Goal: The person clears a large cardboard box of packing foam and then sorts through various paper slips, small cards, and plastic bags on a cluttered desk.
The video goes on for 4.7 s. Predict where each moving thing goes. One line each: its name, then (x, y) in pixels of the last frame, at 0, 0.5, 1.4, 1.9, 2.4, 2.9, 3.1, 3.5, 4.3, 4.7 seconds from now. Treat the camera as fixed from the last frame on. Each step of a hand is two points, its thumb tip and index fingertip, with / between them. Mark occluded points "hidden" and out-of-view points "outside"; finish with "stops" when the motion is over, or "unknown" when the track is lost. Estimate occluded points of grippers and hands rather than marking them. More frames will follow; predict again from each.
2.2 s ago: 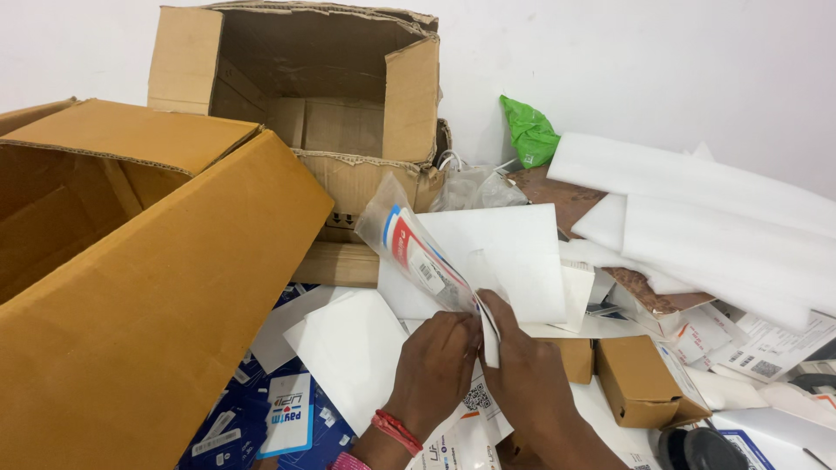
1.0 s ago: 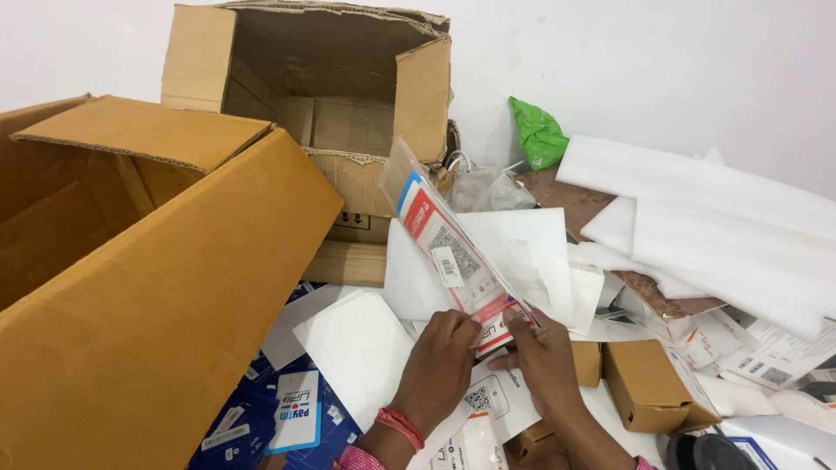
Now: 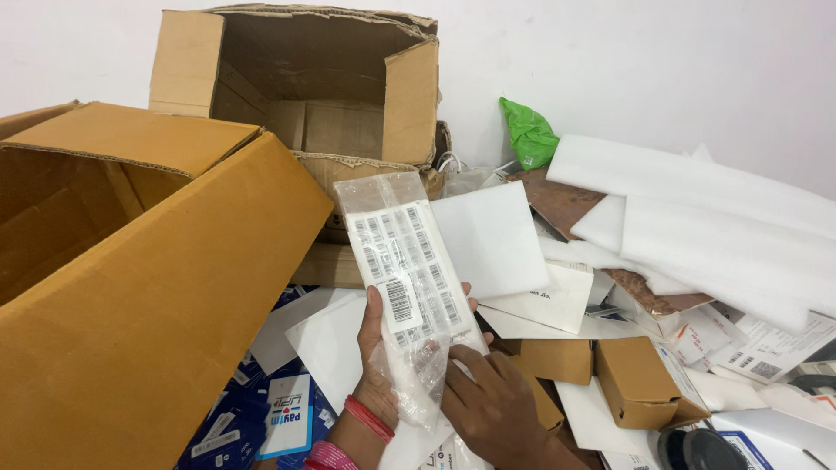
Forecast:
clear plastic bag of Airtel QR cards: (405, 281) (404, 279) (344, 247) (344, 242) (335, 234) (364, 251) (363, 236) (344, 250) (355, 285) (355, 285)
stack of long white paper sheets: (333, 350) (333, 350) (333, 350) (393, 409) (490, 275) (472, 279) (476, 276) (538, 249) (470, 288) (498, 296)
left hand: (366, 289)/(441, 271) (371, 290)/(447, 283) (348, 274)/(385, 258) (322, 266)/(380, 243) (332, 264)/(361, 247) (409, 293)/(346, 251) (463, 309)/(413, 259) (441, 311)/(400, 260) (440, 327)/(427, 305) (423, 325)/(425, 300)
right hand: (444, 388)/(442, 373) (429, 401)/(428, 374) (434, 370)/(441, 334) (413, 389)/(421, 341) (526, 290)/(518, 278) (507, 295)/(502, 277) (500, 296)/(502, 276) (536, 286)/(552, 264) (466, 322)/(480, 301) (510, 329)/(505, 276)

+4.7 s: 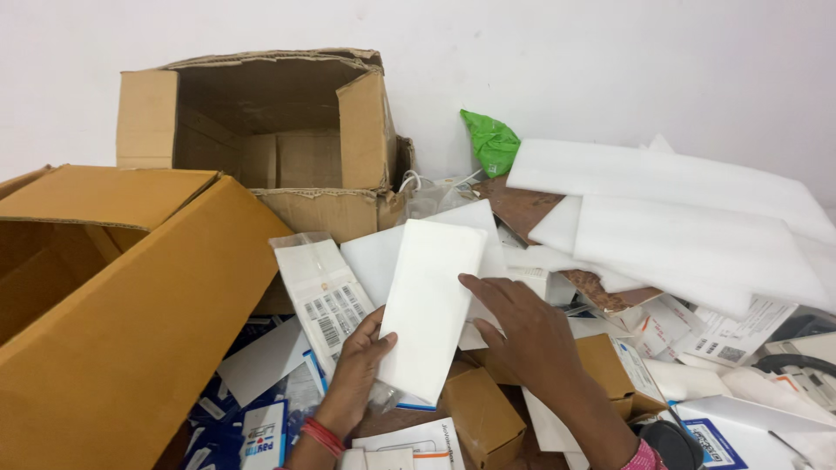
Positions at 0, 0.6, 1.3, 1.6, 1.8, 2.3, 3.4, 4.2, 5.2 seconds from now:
clear plastic bag of Airtel QR cards: (327, 307) (327, 307) (340, 313) (349, 298) (371, 297) (361, 292) (329, 260) (365, 285) (283, 301)
stack of long white paper sheets: (428, 308) (441, 379) (504, 357) (488, 372) (504, 388) (484, 369) (444, 349) (442, 351) (369, 372)
left hand: (397, 336)/(401, 311) (396, 360)/(431, 329) (369, 380)/(365, 357) (372, 326)/(361, 307) (362, 316)/(352, 304) (370, 322)/(358, 304) (372, 332)/(367, 310) (320, 308)/(301, 292) (256, 320)/(322, 279)
right hand: (475, 332)/(464, 282) (458, 379)/(448, 305) (513, 324)/(508, 287) (510, 336)/(488, 310) (510, 352)/(490, 338) (493, 340)/(477, 331) (470, 323)/(454, 307) (461, 325)/(462, 309) (428, 373)/(427, 374)

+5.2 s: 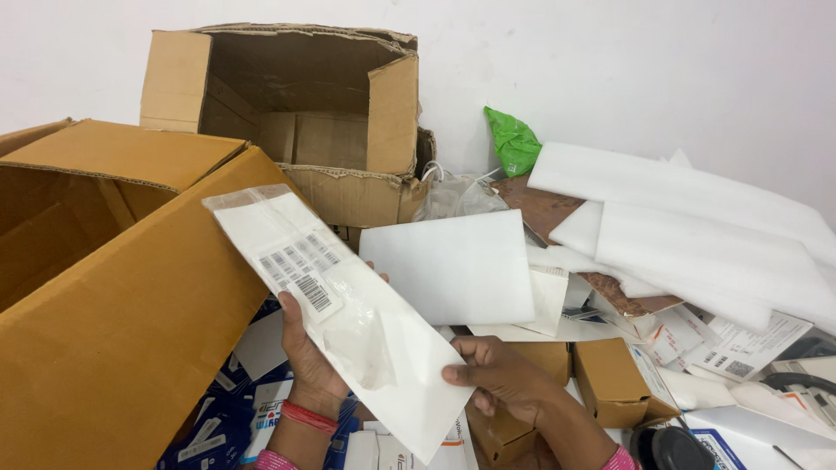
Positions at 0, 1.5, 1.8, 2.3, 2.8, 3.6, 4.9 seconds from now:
clear plastic bag of Airtel QR cards: (303, 281) (387, 293) (419, 296) (435, 288) (451, 283) (534, 266) (559, 264)
stack of long white paper sheets: (385, 359) (396, 319) hidden hidden hidden hidden hidden
folded BHIM UPI leaflets: (398, 453) (398, 453) (398, 453) (398, 453) (398, 453) (398, 453) (385, 322)
left hand: (280, 296)/(343, 263) (358, 316)/(416, 310) (388, 334)/(438, 331) (400, 340)/(448, 340) (408, 341)/(454, 344) (445, 335)/(462, 344) (354, 290)/(360, 289)
right hand: (444, 366)/(440, 368) (429, 413)/(424, 344) (447, 390)/(448, 306) (454, 388)/(445, 302) (464, 388)/(435, 303) (560, 275)/(554, 259) (586, 267)/(584, 246)

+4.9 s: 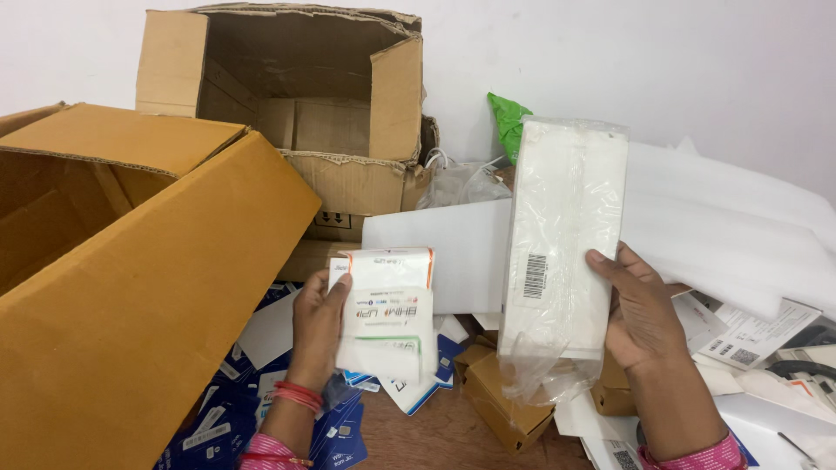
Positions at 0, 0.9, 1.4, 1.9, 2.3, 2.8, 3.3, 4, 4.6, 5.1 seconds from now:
clear plastic bag of Airtel QR cards: (562, 255) (563, 252) (548, 269) (533, 276) (544, 280) (672, 203) (529, 283) (558, 322) (581, 354) (567, 337)
white rectangular foam sheet: (451, 255) (451, 255) (451, 255) (451, 255) (451, 255) (451, 255) (482, 332) (696, 187) (620, 210) (500, 309)
folded BHIM UPI leaflets: (385, 313) (396, 451) stops
white paper slip: (268, 333) (268, 333) (328, 306) (346, 303) (372, 285) (327, 332) (349, 302) stops
left hand: (352, 281)/(359, 281) (380, 327)/(371, 313) (331, 322)/(294, 290) (362, 322)/(336, 327) (365, 317)/(367, 314) (417, 330)/(405, 309) (428, 335)/(406, 287) (385, 300)/(387, 286) (398, 313)/(398, 300) (384, 356)/(372, 333)
right hand: (589, 258)/(587, 236) (591, 258)/(589, 236) (577, 261)/(579, 239) (568, 268)/(570, 242) (578, 265)/(571, 245) (691, 232)/(725, 201) (495, 371)/(480, 291) (785, 232)/(796, 222) (641, 240)/(644, 234) (517, 306)/(538, 255)

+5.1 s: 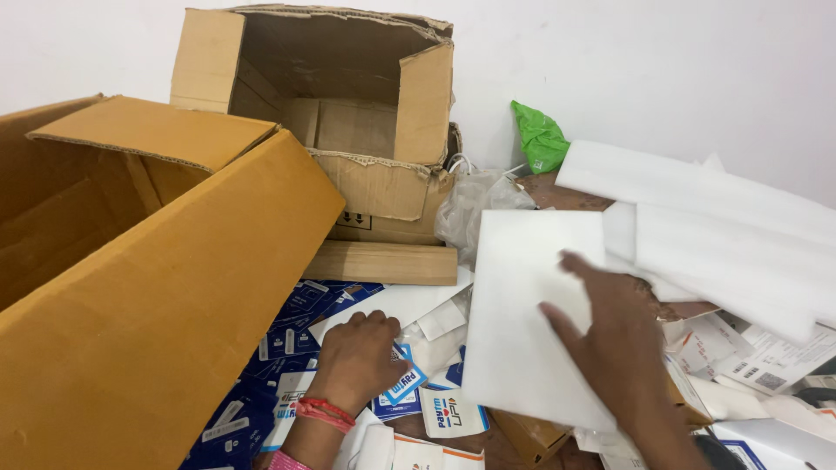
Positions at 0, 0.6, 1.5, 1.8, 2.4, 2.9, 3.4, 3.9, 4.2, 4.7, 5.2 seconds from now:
clear plastic bag of Airtel QR cards: (606, 347) (590, 315) stops
white rectangular foam sheet: (538, 316) (522, 326) (522, 326) (522, 326) (522, 326) (522, 326) (522, 326) (522, 326) (522, 326) (455, 327) (329, 357)
stack of blue and white Paytm cards: (402, 379) (398, 332) (432, 339) (371, 300) (366, 304) (336, 289) (339, 292) (473, 317) (465, 328) (769, 329) (537, 304)
small brown cardboard box: (525, 433) (525, 433) (525, 433) (525, 433) (525, 433) (525, 433) (525, 433) (525, 433) (525, 433) (525, 433) (516, 403)
single Paytm UPI card: hidden (387, 361) (387, 361) (387, 361) (387, 361) (376, 350) (419, 349) (422, 322) hidden hidden hidden
left hand: (405, 359)/(394, 336) (383, 297)/(388, 294) (424, 325)/(448, 325) (375, 278)/(392, 283) (404, 316)/(373, 296) (379, 285)/(367, 285) (361, 284)/(348, 284) (403, 304)/(432, 306) (402, 306)/(416, 303) (503, 346)/(497, 301) (486, 285)/(486, 290)
right hand: (543, 315)/(566, 265) (433, 354)/(422, 335) (441, 310)/(432, 306) (424, 326)/(420, 299) (445, 339)/(431, 325) (366, 381)/(393, 312) (423, 381)/(439, 335) (407, 351)/(435, 313) (520, 327)/(534, 274) (505, 347)/(495, 334) (495, 436)/(490, 380)

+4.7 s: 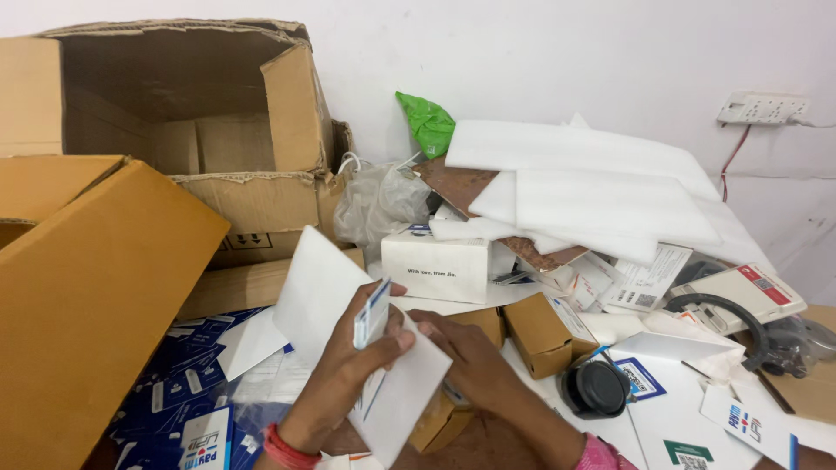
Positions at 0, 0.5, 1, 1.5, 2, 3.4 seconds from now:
white rectangular foam sheet: (353, 333) (235, 395) stops
stack of blue and white Paytm cards: (371, 326) (392, 321) (387, 339) (350, 309) (395, 319) hidden
small brown cardboard box: (441, 418) (416, 401) (455, 345) (380, 331) (410, 347) (514, 336)
left hand: (407, 339)/(401, 295) (394, 280)/(397, 284) (409, 329)/(405, 306) (375, 315)/(377, 295) (409, 350)/(401, 296) (482, 437)/(468, 375)
right hand: (420, 336)/(414, 326) (431, 424)/(418, 371) (495, 329)/(486, 321) (422, 324)/(425, 308) (422, 347)/(417, 297) (528, 317)/(541, 302)

